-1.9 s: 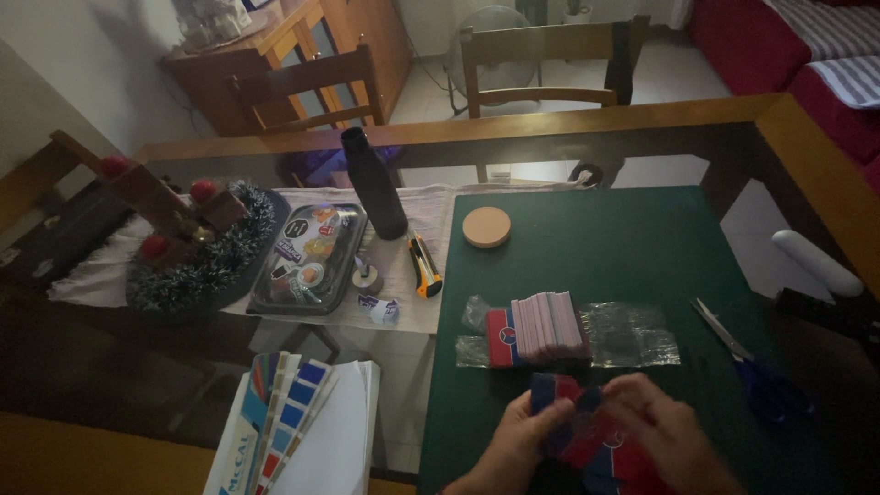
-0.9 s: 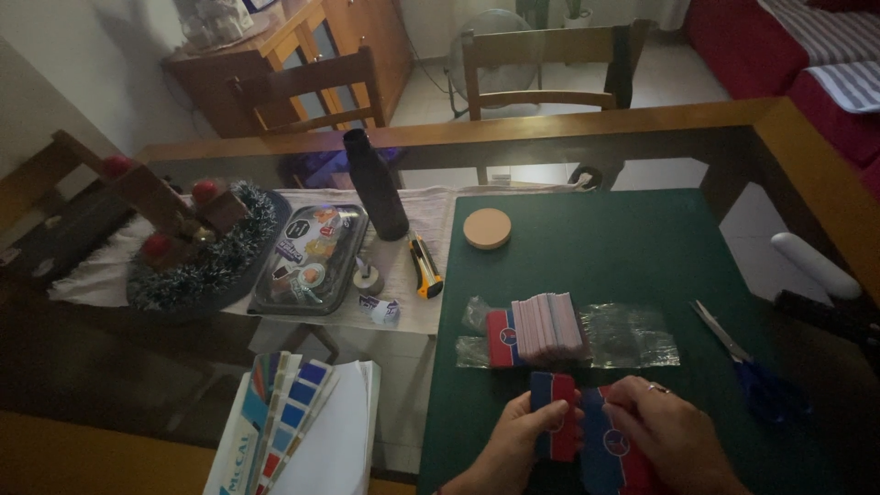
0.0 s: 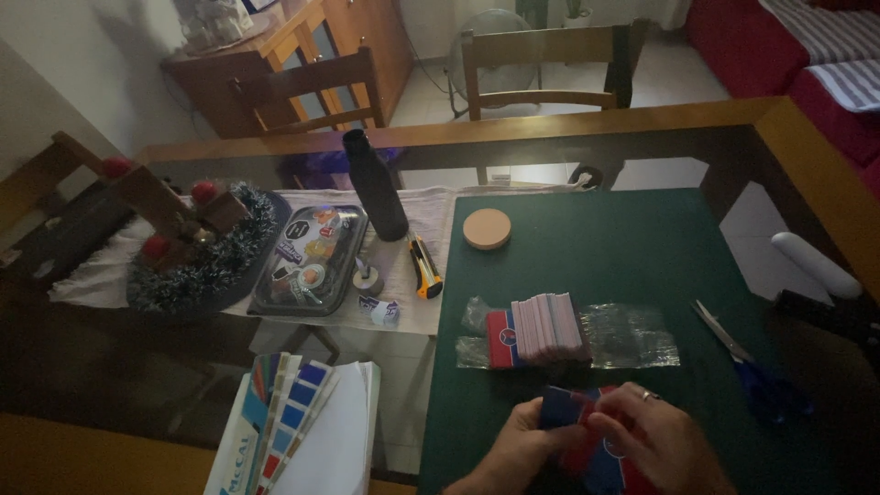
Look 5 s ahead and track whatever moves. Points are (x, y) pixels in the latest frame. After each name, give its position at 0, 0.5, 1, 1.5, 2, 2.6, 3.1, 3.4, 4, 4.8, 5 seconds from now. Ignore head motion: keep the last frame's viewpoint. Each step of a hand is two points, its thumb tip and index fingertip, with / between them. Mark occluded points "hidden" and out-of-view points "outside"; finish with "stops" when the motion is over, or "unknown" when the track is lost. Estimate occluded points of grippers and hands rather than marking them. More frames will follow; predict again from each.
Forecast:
left hand: (580, 421)/(589, 406) (575, 410)/(578, 396) (560, 398)/(571, 389) (581, 425)/(586, 404) (561, 393)/(571, 391) (563, 399)/(574, 396) (574, 412)/(583, 402) (581, 423)/(584, 405) (569, 399)/(578, 390) (568, 400)/(579, 396) (577, 419)/(584, 404)
right hand: (595, 418)/(593, 420) (613, 404)/(601, 402) (608, 413)/(604, 403) (606, 410)/(596, 418) (629, 391)/(614, 378) (604, 406)/(602, 392) (605, 410)/(592, 406) (595, 425)/(590, 419) (636, 385)/(618, 371) (609, 397)/(605, 395) (607, 408)/(599, 409)

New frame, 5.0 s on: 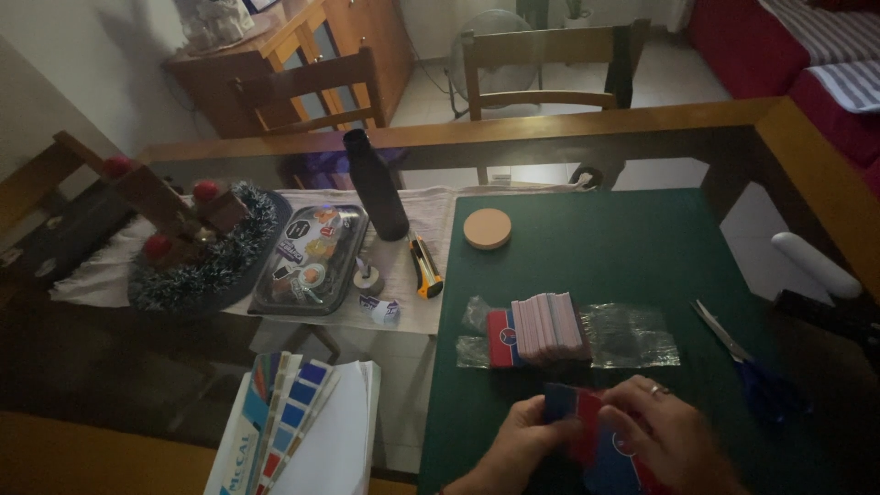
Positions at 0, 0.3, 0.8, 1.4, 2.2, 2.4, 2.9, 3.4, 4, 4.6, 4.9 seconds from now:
small stack of red and blue cards: (571, 415) (569, 417) (556, 408) (563, 411) (550, 402) (555, 402) (583, 412) hidden hidden hidden hidden
loose pile of red and blue cards: (620, 452) (620, 452) (620, 452) (620, 452) (620, 452) (620, 452) (620, 452) (620, 452) (598, 440) (618, 430) (617, 424)
left hand: (579, 420)/(586, 406) (584, 426)/(588, 408) (565, 396)/(575, 387) (573, 408)/(576, 398) (550, 386)/(560, 382) (557, 392)/(568, 389) (584, 430)/(601, 426) (577, 415)/(574, 421) (587, 445)/(573, 446) (565, 415)/(555, 414) (541, 414)/(539, 399)
right hand: (609, 410)/(601, 411) (605, 420)/(591, 423) (634, 393)/(615, 384) (611, 395)/(609, 393) (620, 409)/(625, 423) (615, 416)/(628, 420) (612, 420)/(590, 412) (610, 408)/(611, 393) (599, 424)/(610, 397) (632, 397)/(634, 373) (649, 364)/(643, 350)

